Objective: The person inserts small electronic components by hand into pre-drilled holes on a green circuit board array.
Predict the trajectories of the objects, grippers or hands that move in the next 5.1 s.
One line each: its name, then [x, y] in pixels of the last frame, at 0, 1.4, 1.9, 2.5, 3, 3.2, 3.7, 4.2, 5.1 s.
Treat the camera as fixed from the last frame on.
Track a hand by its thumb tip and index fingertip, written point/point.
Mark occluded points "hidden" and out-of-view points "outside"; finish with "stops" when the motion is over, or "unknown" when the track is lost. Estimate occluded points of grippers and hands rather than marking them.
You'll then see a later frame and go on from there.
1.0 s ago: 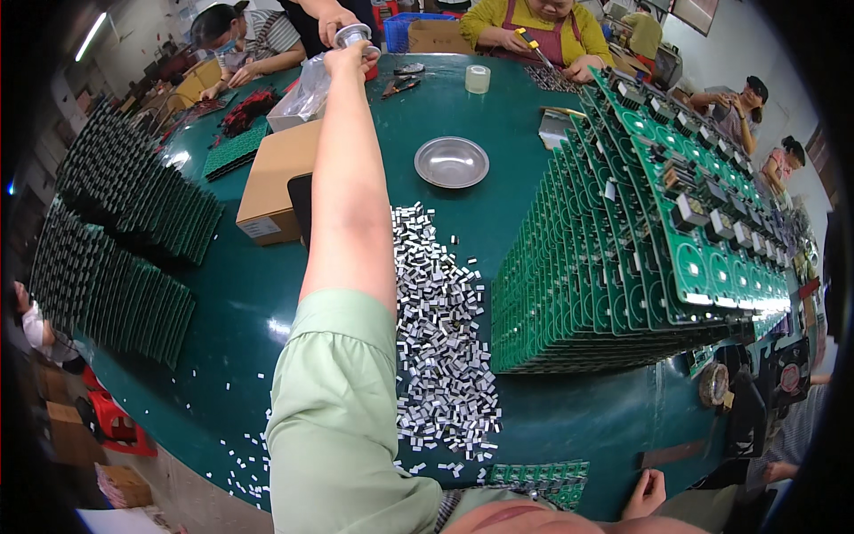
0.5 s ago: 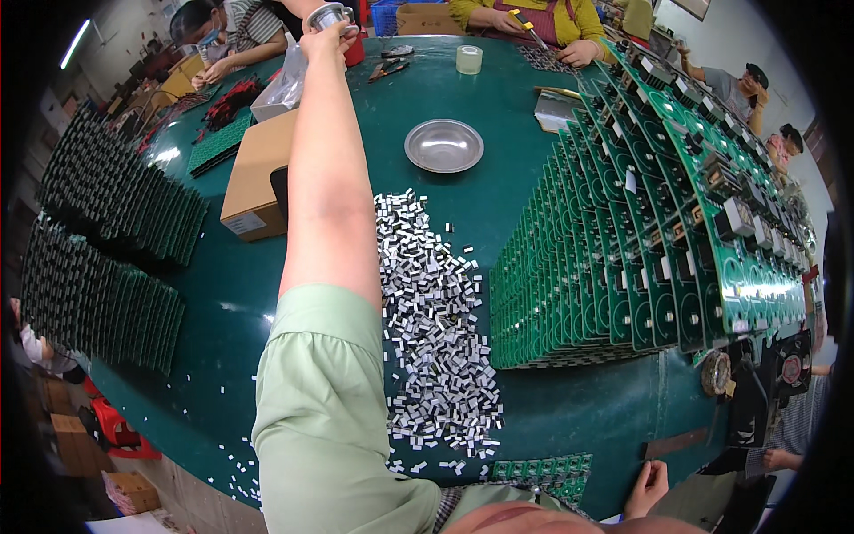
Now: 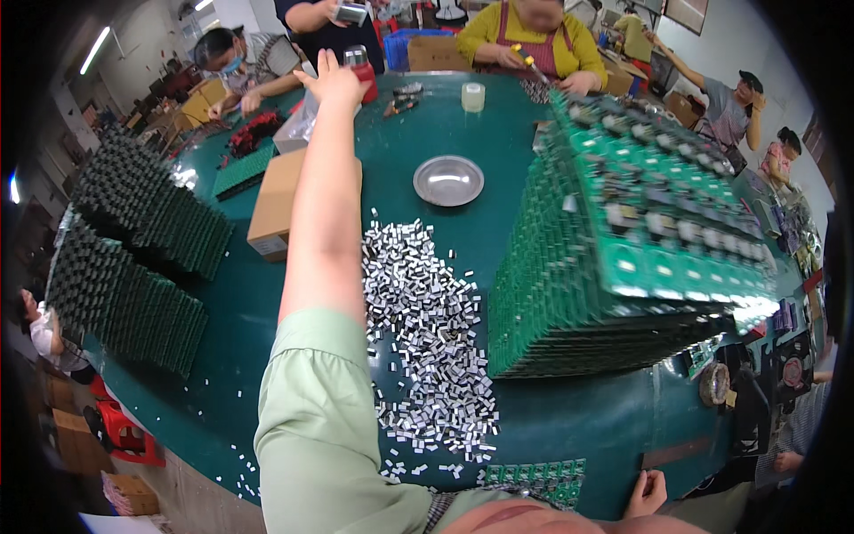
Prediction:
small black and white component: hidden [488, 494] outside stops
left hand: [313, 73]/[294, 61] [477, 502]/[479, 496] outside outside outside/[536, 530] outside/[530, 531] outside outside outside
right hand: [645, 462]/[644, 469] outside outside outside/[540, 531] outside/[539, 527] outside/[536, 530] outside/[538, 533] stops

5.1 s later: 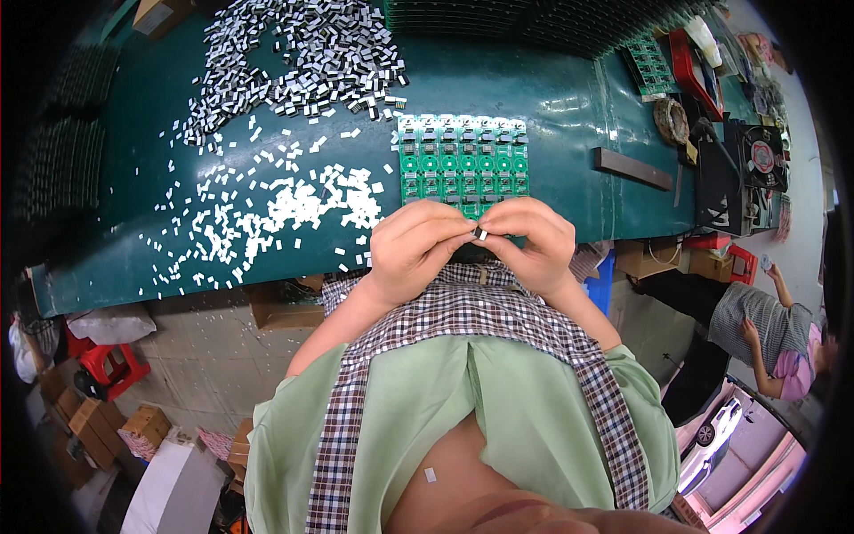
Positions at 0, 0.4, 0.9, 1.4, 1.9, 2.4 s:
small black and white component: [480, 234] [480, 247] [483, 242] [506, 148] [505, 148] hidden
left hand: [465, 234]/[466, 222] [465, 244]/[464, 235] [470, 240]/[472, 229] [376, 128]/[385, 101] [386, 120]/[378, 109] [455, 183]/[456, 170]
right hand: [476, 236]/[486, 224] [478, 246]/[484, 234] [480, 246]/[492, 235] [513, 156]/[517, 146] [514, 154]/[512, 148] [473, 188]/[472, 164]

